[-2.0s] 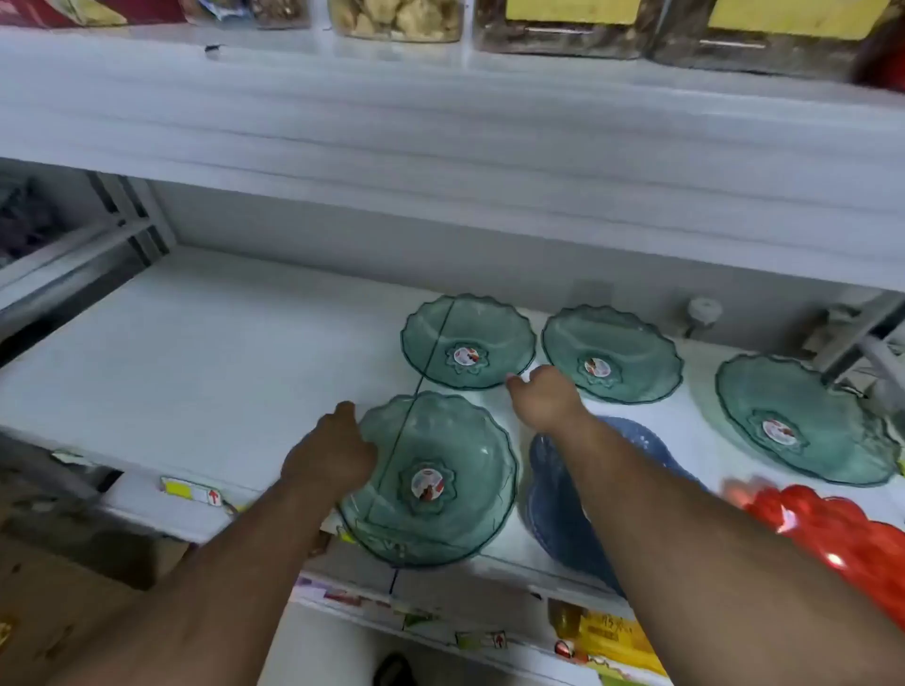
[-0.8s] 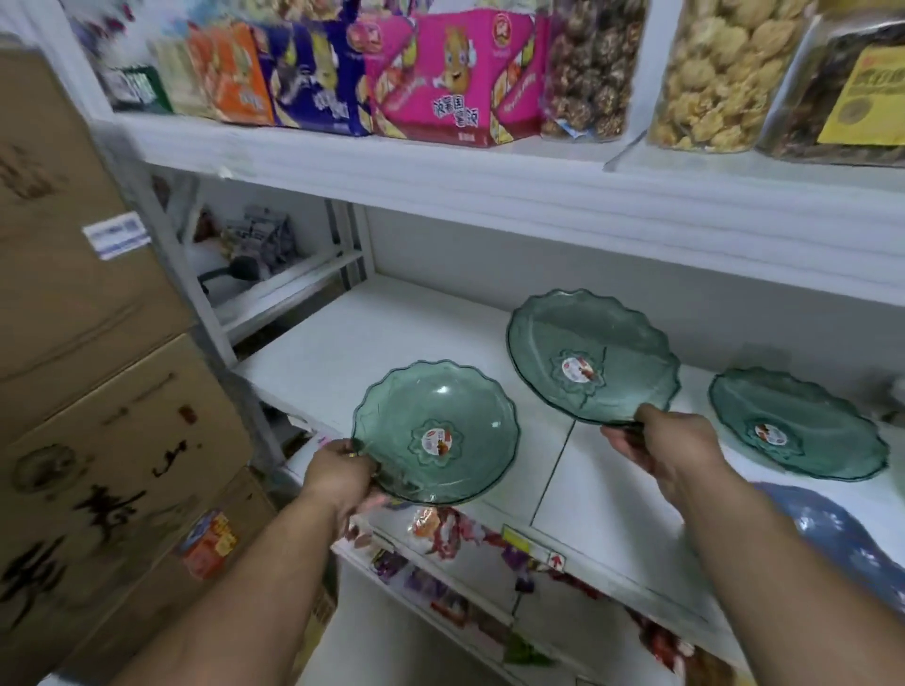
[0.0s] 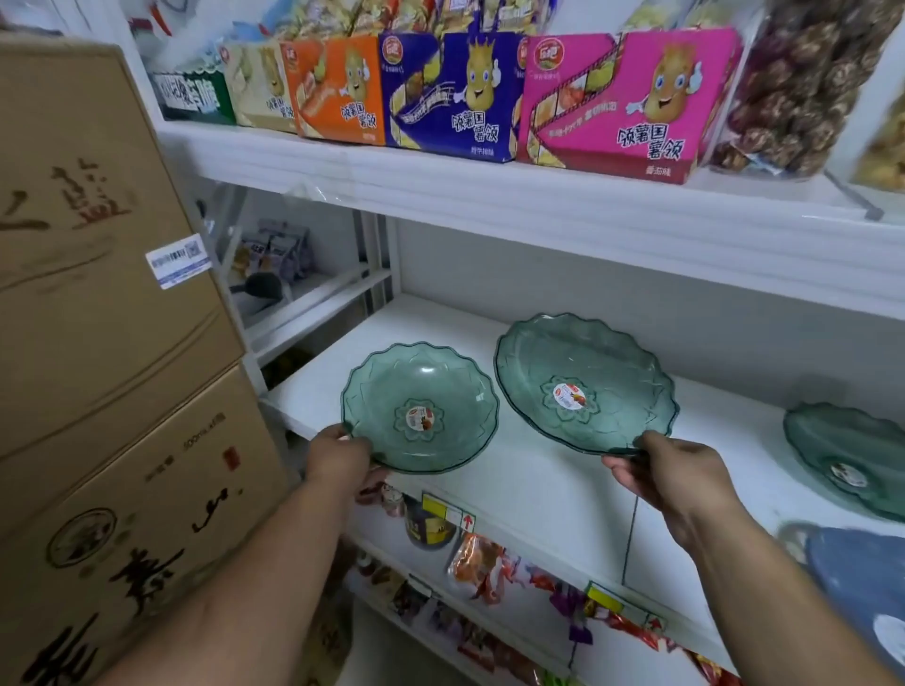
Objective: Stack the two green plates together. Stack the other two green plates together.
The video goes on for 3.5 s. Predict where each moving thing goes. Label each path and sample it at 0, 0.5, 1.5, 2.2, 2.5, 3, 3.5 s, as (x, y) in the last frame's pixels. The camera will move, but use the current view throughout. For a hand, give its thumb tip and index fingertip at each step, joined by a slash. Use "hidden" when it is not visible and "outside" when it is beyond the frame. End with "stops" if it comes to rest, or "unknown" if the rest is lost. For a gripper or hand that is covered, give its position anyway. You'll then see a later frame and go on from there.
green scalloped plate: (420, 407) (408, 351) (410, 323) stops
green scalloped plate: (585, 385) (527, 330) (422, 312) (413, 315) stops
left hand: (369, 448)/(358, 430) (371, 376)/(368, 364) (377, 336)/(375, 333) (391, 344)/(375, 323) (459, 371)/(451, 340) (592, 452)/(585, 410) (838, 582)/(809, 518)
right hand: (638, 445)/(619, 449) (563, 371)/(548, 375) (441, 329)/(436, 331) (442, 340)/(461, 335) (495, 376)/(518, 355) (652, 483)/(689, 457) outside

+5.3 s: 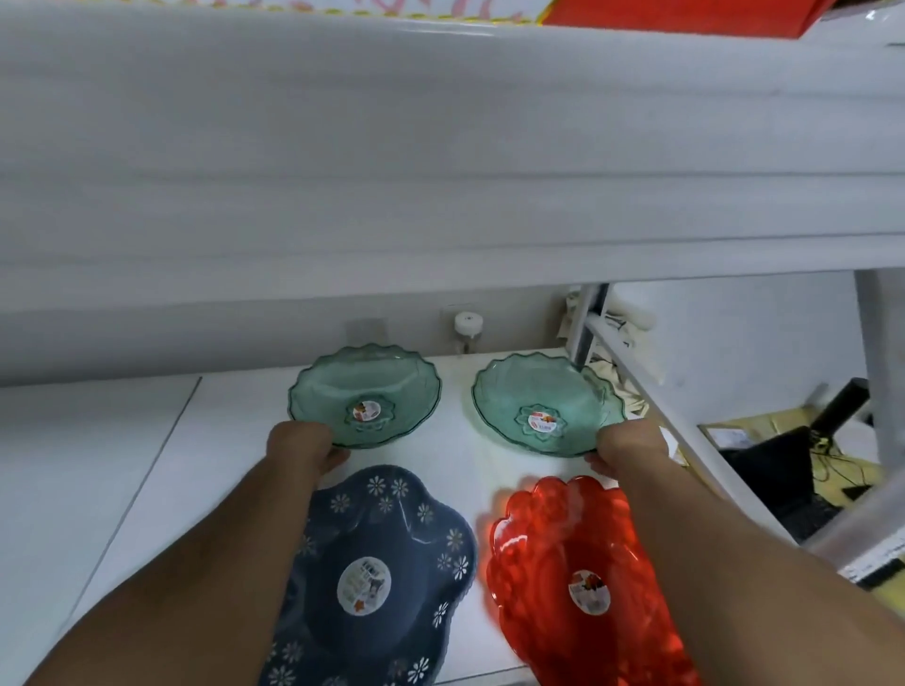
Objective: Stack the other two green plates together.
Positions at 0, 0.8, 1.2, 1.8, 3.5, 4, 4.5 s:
green scalloped plate: (365, 396) (205, 477) outside outside outside outside outside
green scalloped plate: (547, 405) (473, 421) (361, 499) (47, 553) outside outside outside
left hand: (331, 437)/(333, 429) (129, 598)/(142, 568) outside outside outside outside outside
right hand: (599, 448)/(601, 448) (552, 467)/(549, 471) (463, 548)/(461, 563) (129, 622)/(134, 630) outside outside outside

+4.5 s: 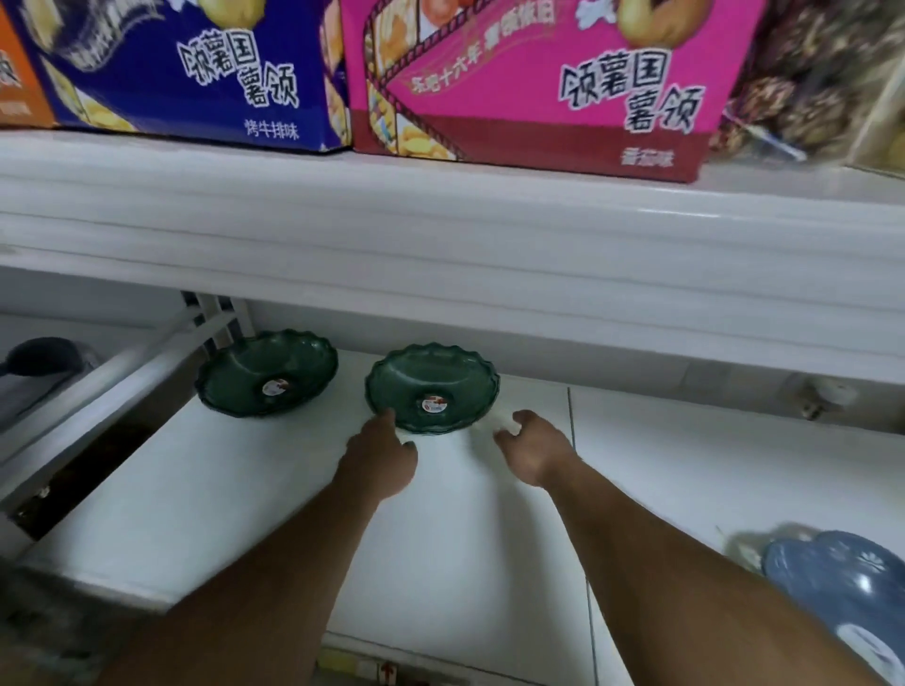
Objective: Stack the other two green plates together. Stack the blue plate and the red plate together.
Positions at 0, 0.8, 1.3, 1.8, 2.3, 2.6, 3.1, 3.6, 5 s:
blue flower-shaped plate: (848, 601) (848, 601) (848, 601) (848, 601) (822, 616) (825, 620) outside outside (198, 529)
red scalloped plate: outside outside outside outside outside outside outside outside (438, 547)
left hand: (409, 440)/(386, 408) (694, 587)/(652, 523) outside outside outside outside outside outside (126, 602)/(141, 612)
right hand: (499, 428)/(515, 424) (783, 625)/(789, 557) outside outside outside outside outside outside (497, 609)/(494, 646)

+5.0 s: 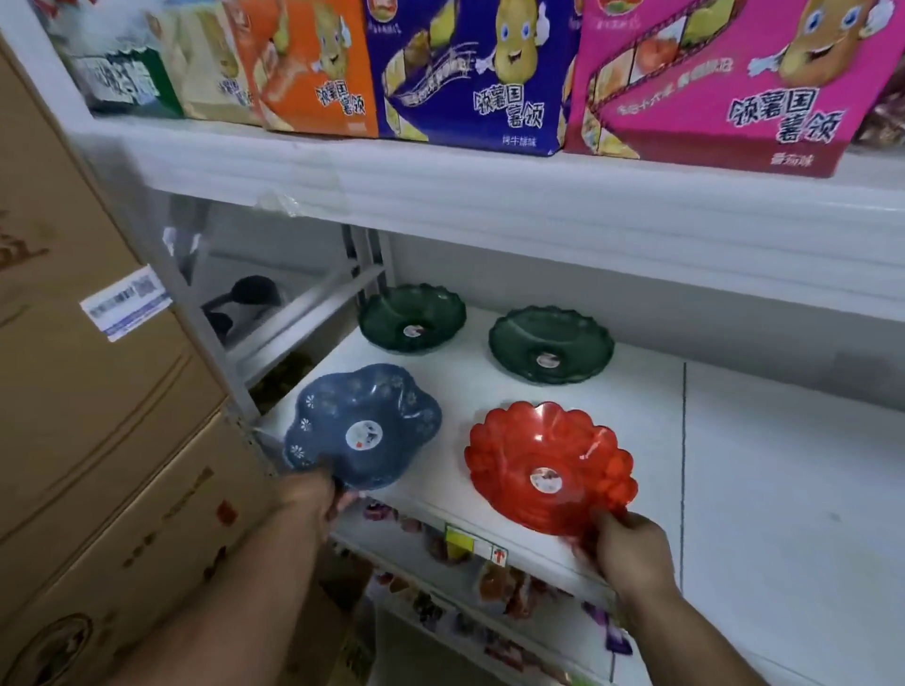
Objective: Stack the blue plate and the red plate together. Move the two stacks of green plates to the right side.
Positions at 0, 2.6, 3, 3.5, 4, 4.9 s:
green scalloped plate: (412, 320) (408, 320) (409, 318) (446, 312) (561, 359) (888, 495)
green scalloped plate: (412, 315) (408, 317) (409, 315) (447, 309) (563, 355) (892, 490)
green scalloped plate: (550, 347) (546, 347) (548, 343) (609, 351) (781, 434) outside
green scalloped plate: (552, 342) (546, 343) (549, 339) (611, 347) (787, 430) outside
red scalloped plate: (549, 468) (511, 457) stops
left hand: (330, 457)/(340, 465) (385, 328)/(387, 329) (388, 328)/(391, 334) (421, 326)/(423, 329) (520, 384)/(520, 385) (814, 518)/(815, 507)
right hand: (599, 516)/(594, 539) (564, 379)/(561, 378) (559, 379)/(558, 374) (625, 382)/(623, 380) (813, 502)/(811, 498) outside

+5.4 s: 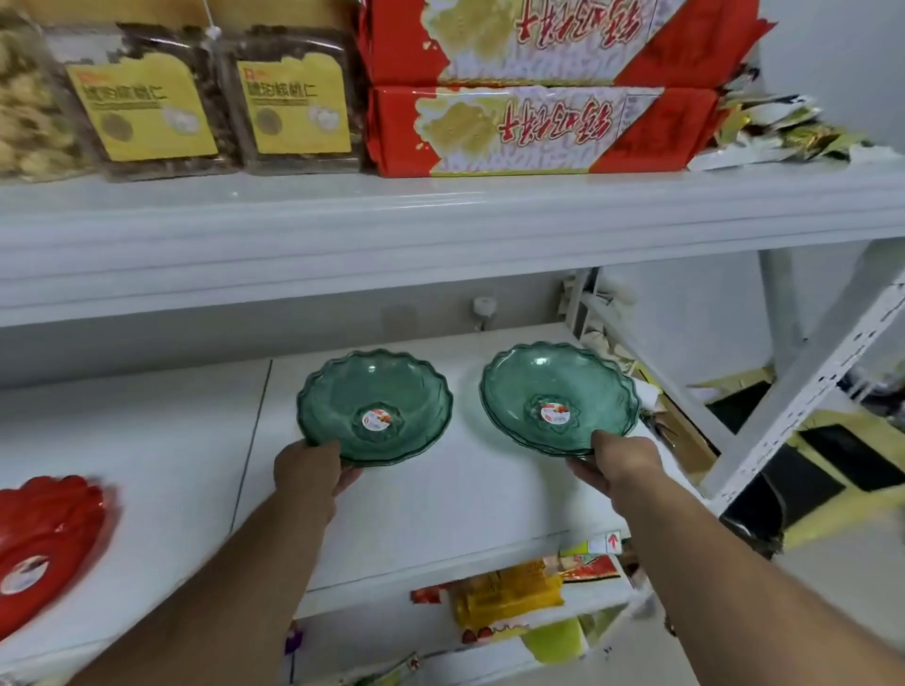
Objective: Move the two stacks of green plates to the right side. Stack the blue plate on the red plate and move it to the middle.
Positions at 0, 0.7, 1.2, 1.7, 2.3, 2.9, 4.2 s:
green scalloped plate: (375, 410) (388, 387) (392, 380) stops
green scalloped plate: (375, 406) (388, 383) (392, 376) stops
green scalloped plate: (559, 402) (542, 369) (537, 365) (520, 363) stops
green scalloped plate: (560, 397) (543, 365) (538, 361) (520, 359) stops
left hand: (346, 445)/(343, 440) (371, 416)/(367, 411) (377, 410)/(376, 404) (379, 419)/(349, 418) (348, 585)/(297, 551) outside outside
right hand: (593, 441)/(588, 437) (569, 394)/(568, 390) (558, 391)/(552, 395) (551, 411)/(558, 421) (435, 532)/(426, 475) outside/(181, 638) outside

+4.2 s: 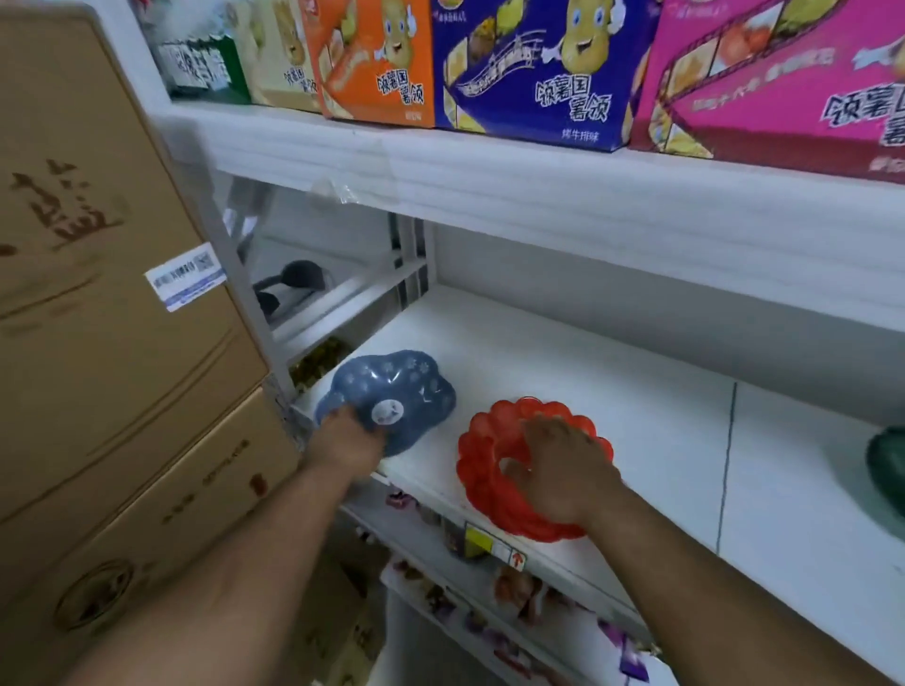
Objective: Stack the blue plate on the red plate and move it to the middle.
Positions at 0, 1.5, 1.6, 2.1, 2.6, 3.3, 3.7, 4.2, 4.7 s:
blue flower-shaped plate: (387, 402) (453, 357) (479, 362) (534, 454) (528, 461) (560, 466) (738, 552) outside outside
red scalloped plate: (526, 467) (526, 467) (526, 467) (526, 467) (526, 467) (529, 536) (670, 626) hidden hidden
left hand: (380, 423)/(366, 421) (392, 374)/(397, 368) (411, 371)/(417, 367) (469, 448)/(469, 445) (458, 437)/(453, 452) (493, 444)/(503, 452) (628, 508)/(646, 513) (845, 629)/(879, 651) outside
right hand: (504, 456)/(522, 419) (502, 403)/(490, 410) (534, 415)/(518, 422) (597, 534)/(578, 540) (601, 519)/(592, 533) (634, 523)/(621, 528) (873, 650)/(859, 676) outside outside

